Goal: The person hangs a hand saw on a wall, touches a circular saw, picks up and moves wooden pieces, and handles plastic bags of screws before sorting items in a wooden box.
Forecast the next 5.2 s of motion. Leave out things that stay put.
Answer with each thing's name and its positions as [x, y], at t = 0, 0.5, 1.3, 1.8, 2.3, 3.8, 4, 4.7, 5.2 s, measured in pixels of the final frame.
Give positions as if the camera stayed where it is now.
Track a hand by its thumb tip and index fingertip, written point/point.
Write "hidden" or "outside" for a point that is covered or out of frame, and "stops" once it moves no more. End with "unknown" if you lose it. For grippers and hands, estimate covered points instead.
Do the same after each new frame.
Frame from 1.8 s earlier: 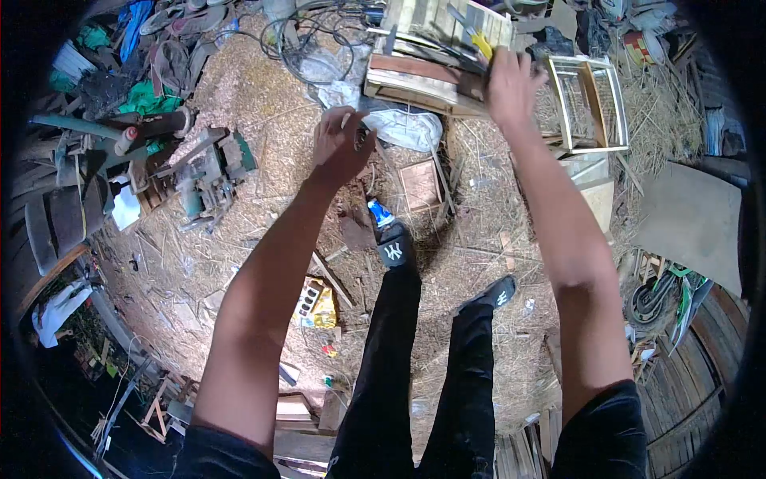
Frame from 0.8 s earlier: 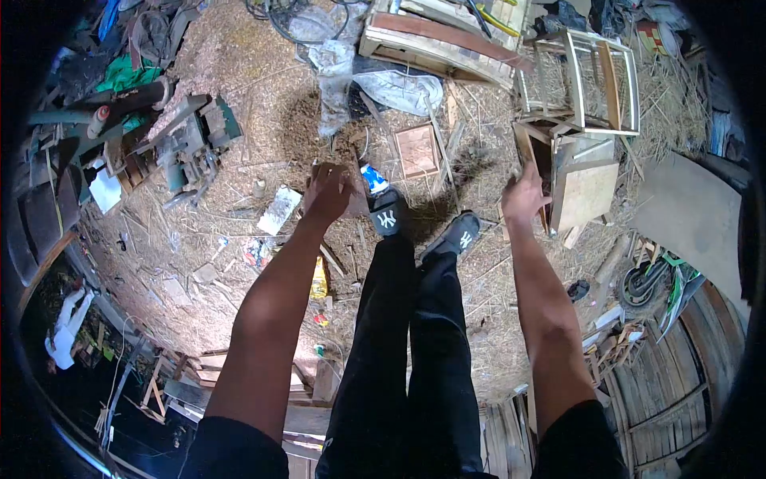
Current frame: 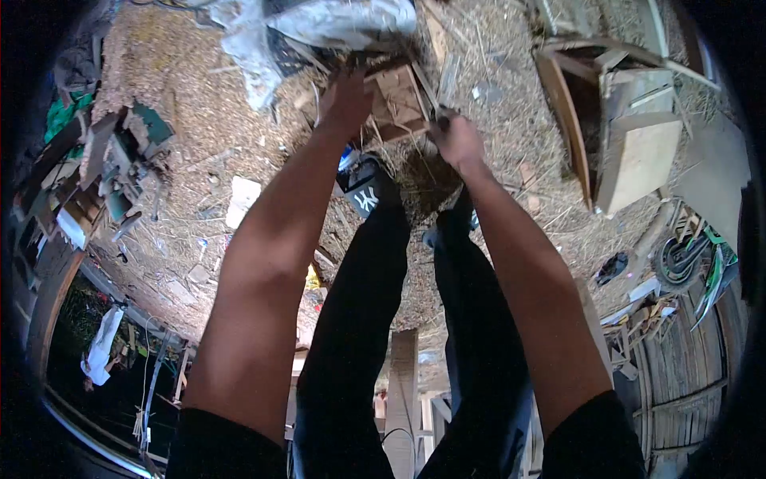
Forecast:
shallow square wooden tray: [393, 102] [374, 130] hidden hidden hidden hidden hidden hidden hidden
short pale wooden board: [620, 201] [620, 201] [620, 201] [620, 201] [620, 201] [620, 201] [624, 193] [671, 325] hidden
left hand: [368, 89]/[363, 70] [326, 130]/[326, 135] unknown
right hand: [431, 125]/[443, 120] [419, 142]/[440, 124] unknown

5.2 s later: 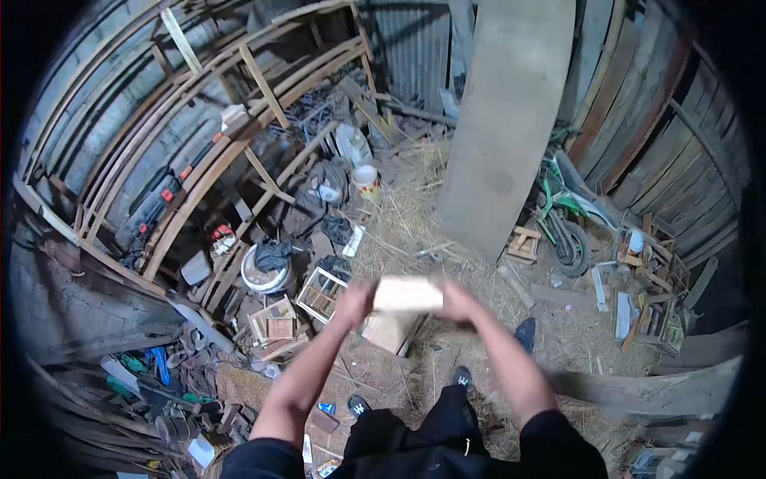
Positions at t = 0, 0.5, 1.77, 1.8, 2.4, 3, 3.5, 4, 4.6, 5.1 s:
left hand: [375, 307]/[376, 281] [356, 296]/[337, 268] [308, 402]/[301, 400] [318, 403]/[310, 402] [515, 470]/[518, 460] [588, 468]/[595, 455] [623, 459]/[632, 443] [637, 440]/[640, 427] [679, 434]/[679, 432] [690, 425]/[689, 423]
right hand: [432, 308]/[429, 286] [490, 302]/[505, 272] [480, 464]/[504, 451] [488, 470]/[512, 458] outside outside outside outside unknown

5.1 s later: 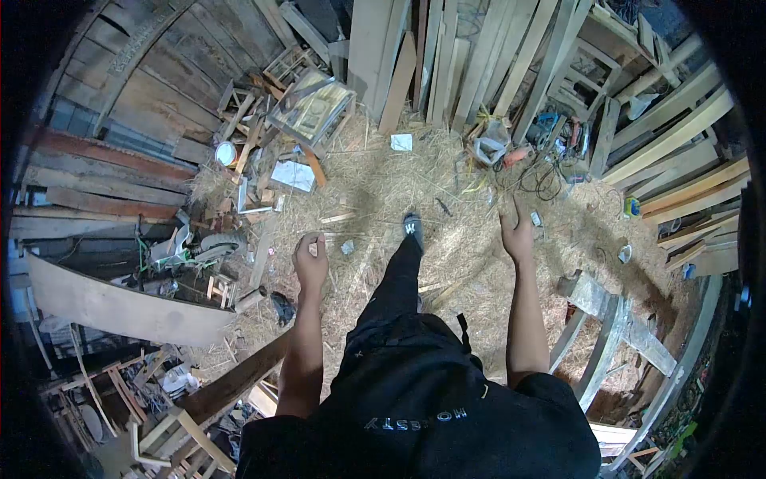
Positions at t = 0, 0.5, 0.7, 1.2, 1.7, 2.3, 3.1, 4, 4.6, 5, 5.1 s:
white plastic bag: [482, 152] [482, 152] [482, 152] [482, 152] [482, 152] [482, 152] [482, 152] [473, 160] [468, 168] [467, 159] [468, 160]
left hand: [320, 237]/[318, 235] [369, 139]/[364, 137] [372, 122]/[368, 121] [380, 118]/[377, 117] [460, 116]/[452, 118] [483, 118]/[478, 117] [477, 148]/[470, 153] [464, 155]/[468, 155] [469, 171]/[464, 175] [460, 163]/[459, 166] [458, 164]/[457, 167]
right hand: [502, 212]/[515, 197] [507, 137]/[517, 123] [510, 120]/[519, 109] [523, 94]/[529, 84] [554, 91]/[552, 85] [545, 85]/[541, 77] [500, 129]/[499, 122] [491, 146]/[491, 145] [489, 147]/[487, 146] [493, 142]/[490, 142] [496, 142]/[493, 141]

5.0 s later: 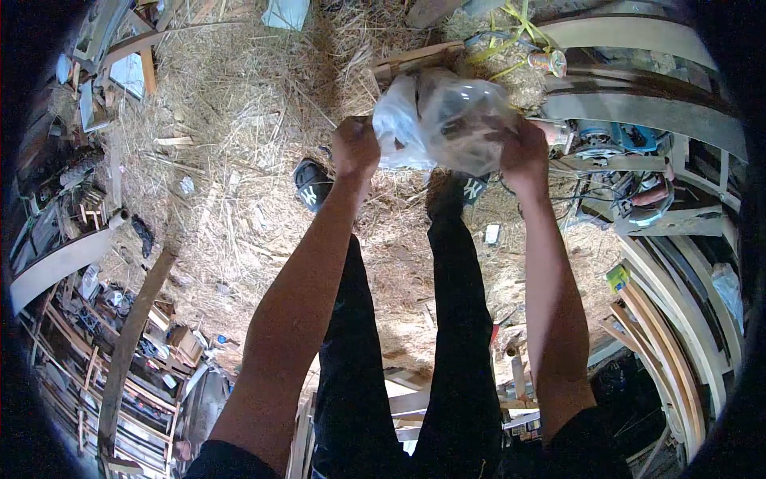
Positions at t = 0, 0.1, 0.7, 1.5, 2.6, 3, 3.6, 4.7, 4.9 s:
clear plastic bag of screws: [464, 122] [477, 122] [513, 143] [504, 121] [474, 51] [496, 59] hidden hidden hidden
white plastic bag: [399, 126] [400, 127] [396, 164] stops
left hand: [375, 124]/[373, 127] [371, 123]/[368, 127] [362, 104]/[348, 93] [423, 100]/[420, 68] [427, 70]/[411, 76] [455, 110]/[455, 55] unknown
right hand: [496, 128]/[492, 117] [505, 130]/[499, 118] [555, 146]/[543, 115] [560, 78]/[534, 65] [503, 78]/[486, 76] [533, 79]/[545, 77] unknown

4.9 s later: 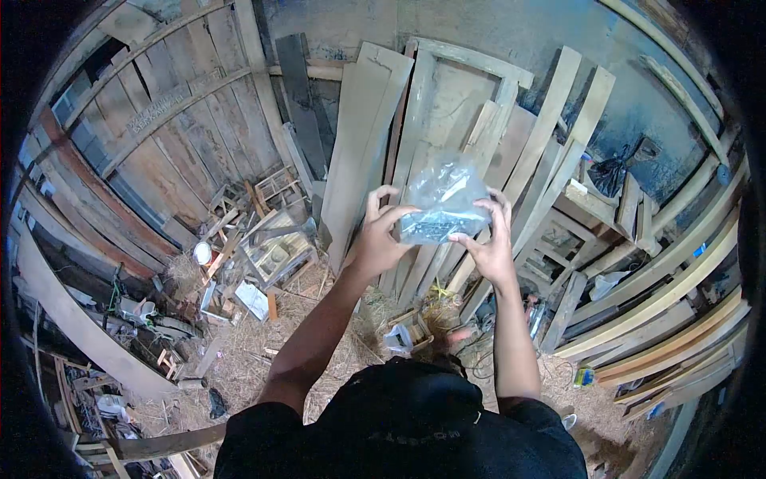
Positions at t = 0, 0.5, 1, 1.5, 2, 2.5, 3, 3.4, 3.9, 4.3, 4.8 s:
clear plastic bag of screws: [443, 206] [445, 217] [452, 222] [453, 224] [448, 230] [446, 231] [449, 228] [449, 229] [442, 240] [440, 252] [441, 268]
left hand: [416, 236]/[417, 210] [420, 236]/[417, 210] [429, 236]/[425, 203] [431, 227]/[426, 199] [444, 234]/[426, 204] [440, 230]/[428, 207] [445, 252]/[427, 206] [450, 237]/[431, 214] [426, 228]/[425, 225] [427, 239]/[428, 237] [428, 247]/[428, 255]
right hand: [454, 236]/[477, 204] [455, 254]/[482, 183] [457, 244]/[477, 186] [460, 232]/[469, 211] [462, 246]/[468, 222] [451, 250]/[483, 197] [459, 235]/[475, 215] [460, 237]/[476, 218] [455, 233]/[460, 229] [454, 247]/[459, 244] [441, 262]/[442, 258]

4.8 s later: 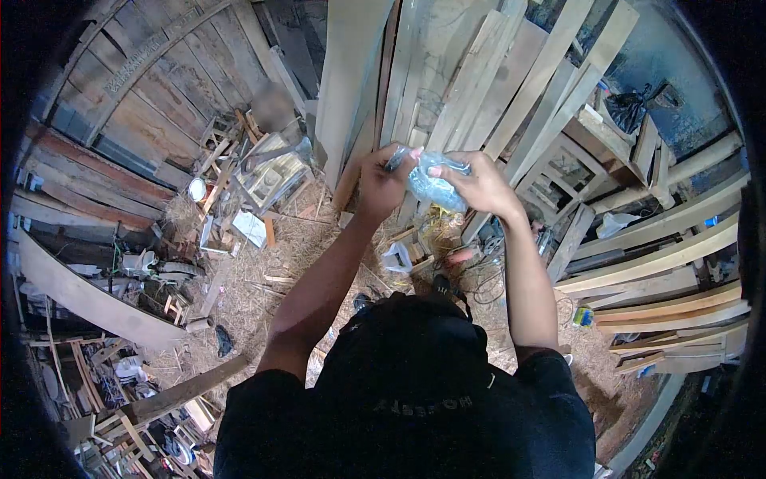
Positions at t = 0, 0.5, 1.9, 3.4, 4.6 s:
clear plastic bag of screws: [433, 178] [428, 192] [431, 218] [412, 248] [431, 224]
white plastic bag: [397, 257] [397, 257] [397, 257] [391, 270] [428, 252]
small slatted wooden box: [408, 251] [408, 251] [408, 251] [409, 251] [433, 229]
left hand: [417, 154]/[418, 163] [415, 172]/[412, 170] [377, 200]/[382, 207] [400, 240]/[397, 235] [415, 229]/[415, 229]
right hand: [432, 171]/[435, 167] [430, 188]/[432, 180] [434, 221]/[437, 216] [415, 260]/[428, 256] [447, 232]/[449, 231]

